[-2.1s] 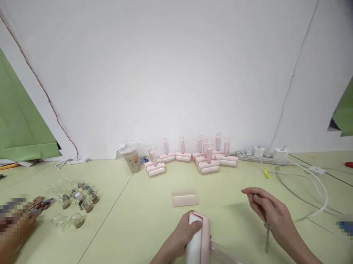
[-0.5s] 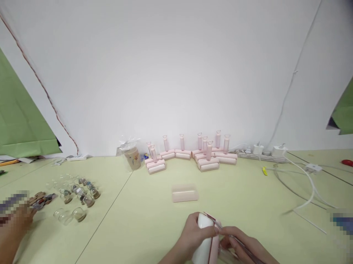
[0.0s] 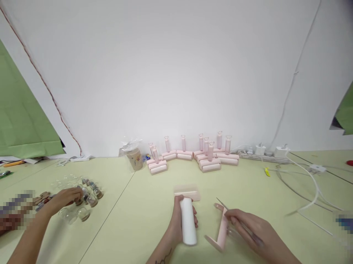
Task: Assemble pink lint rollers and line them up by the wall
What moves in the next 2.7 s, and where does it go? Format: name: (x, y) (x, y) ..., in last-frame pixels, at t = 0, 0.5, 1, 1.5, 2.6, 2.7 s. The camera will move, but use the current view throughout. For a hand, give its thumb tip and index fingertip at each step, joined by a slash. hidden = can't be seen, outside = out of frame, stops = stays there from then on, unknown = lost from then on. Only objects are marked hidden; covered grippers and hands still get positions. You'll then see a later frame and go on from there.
thin metal pry tool: (242, 224) (218, 217) (220, 221) (222, 193) (239, 171) (253, 182)
white adhesive roll: (188, 221) (185, 225) (186, 227) hidden (188, 184) (188, 188)
left hand: (187, 195)/(192, 203) (185, 197)/(195, 207) (188, 201)/(197, 211) unknown
right hand: (231, 221)/(224, 222) (208, 214)/(206, 225) (212, 217)/(209, 227) (216, 186)/(217, 192) (254, 150)/(240, 160) (265, 157)/(255, 169)

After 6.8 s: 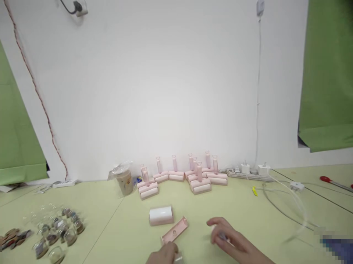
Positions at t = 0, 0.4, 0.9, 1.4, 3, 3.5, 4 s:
thin metal pry tool: (223, 237) (211, 220) (212, 236) (204, 211) (277, 245) (255, 262) outside
pink roller frame: (175, 231) (175, 231) (164, 241) (155, 224) (150, 222) stops
clear handle tube: hidden (183, 259) (161, 254) (152, 231) (147, 230) stops
pink heart-shaped handle cap: hidden (205, 246) (192, 234) (170, 231) stops
white adhesive roll: (202, 189) (202, 189) (202, 189) (202, 189) outside outside outside
pink roller frame: (201, 183) (201, 183) (201, 183) (201, 183) outside outside outside
clear handle tube: (200, 174) (200, 174) (200, 174) (200, 174) outside hidden hidden
right hand: (217, 235)/(215, 246) (205, 208)/(199, 216) (197, 239)/(191, 236) (187, 208)/(187, 200) outside/(234, 242) unknown

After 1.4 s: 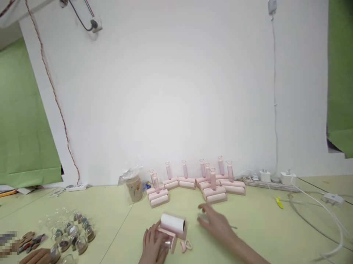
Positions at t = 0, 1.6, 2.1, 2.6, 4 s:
thin metal pry tool: (221, 223) outside outside outside outside
white adhesive roll: (216, 198) outside outside outside (204, 217)
pink roller frame: (215, 191) outside outside outside (221, 240)
clear handle tube: (213, 180) outside hidden hidden hidden
left hand: (161, 248)/(166, 238) outside outside outside (219, 217)/(206, 213)
right hand: (202, 218)/(200, 209) outside unknown

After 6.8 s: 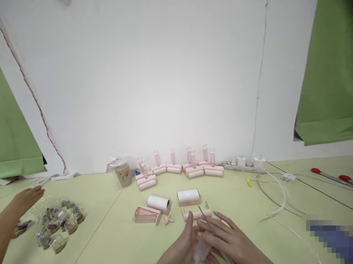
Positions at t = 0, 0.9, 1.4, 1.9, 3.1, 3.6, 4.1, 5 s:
thin metal pry tool: (214, 233) (225, 243) (253, 246) (286, 248) hidden hidden hidden (254, 240)
pink roller frame: (197, 214) (197, 214) (197, 214) (197, 214) (193, 208) (194, 208) (190, 206) (190, 206)
clear handle tube: (201, 249) (209, 256) (196, 262) outside (180, 218) (180, 216) stops
pink heart-shaped handle cap: hidden hidden hidden (261, 237) (204, 214) stops
white adhesive roll: (213, 173) (213, 173) (213, 173) (213, 173) (207, 174) (217, 201) (236, 252) (193, 253)
pink roller frame with clear handle: (213, 168) (213, 168) (213, 168) (213, 168) (208, 168) (220, 194) (241, 242) (207, 261)
translucent pink roller cover: hidden hidden hidden hidden hidden hidden (235, 259) (201, 224)
right hand: (212, 245)/(200, 231) (218, 244)/(204, 239) unknown

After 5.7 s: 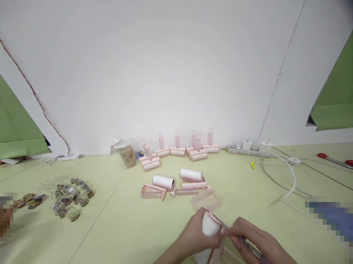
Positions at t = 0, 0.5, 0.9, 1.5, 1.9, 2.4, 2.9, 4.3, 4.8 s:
thin metal pry tool: (243, 240) (252, 235) (260, 232) (268, 228) (241, 222) (241, 222) (240, 223) (246, 214) (241, 171)
white adhesive roll: (208, 236) (211, 238) (230, 232) (205, 213) (195, 215) (196, 216) (197, 217) (195, 217) (215, 184)
pink roller frame with clear handle: (219, 246) (221, 246) (244, 241) (249, 229) (251, 228) stops
left hand: (221, 236)/(215, 219) (224, 238)/(216, 221) (245, 226)/(232, 214) (208, 195)/(209, 195) (203, 193)/(203, 198) (204, 194)/(202, 201) (202, 198)/(202, 203) (202, 198)/(202, 202) (224, 189)/(218, 177)

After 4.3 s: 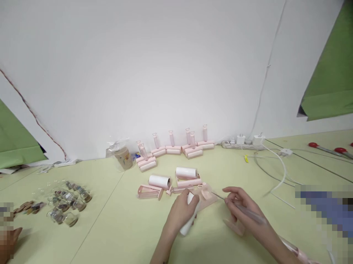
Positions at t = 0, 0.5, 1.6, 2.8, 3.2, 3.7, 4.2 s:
thin metal pry tool: (237, 208) (229, 166) (268, 182) (250, 198) (220, 186) (251, 183) hidden
white adhesive roll: (189, 214) (207, 181) (203, 191) (202, 198) (198, 195) (216, 185) (216, 172)
translucent pink roller cover: (207, 198) (207, 198) (207, 198) (207, 207) (205, 208) (220, 192) (216, 177)
left hand: (196, 194)/(196, 199) (215, 185)/(210, 173) (209, 199)/(208, 185) (207, 213)/(193, 185) (200, 214)/(193, 193) (196, 210)/(187, 189) (197, 209)/(196, 197)
right hand: (224, 197)/(222, 195) (215, 159)/(219, 170) (271, 164)/(258, 167) (232, 198)/(225, 193) (198, 200)/(188, 194) (221, 191)/(212, 177) (224, 185)/(226, 183)

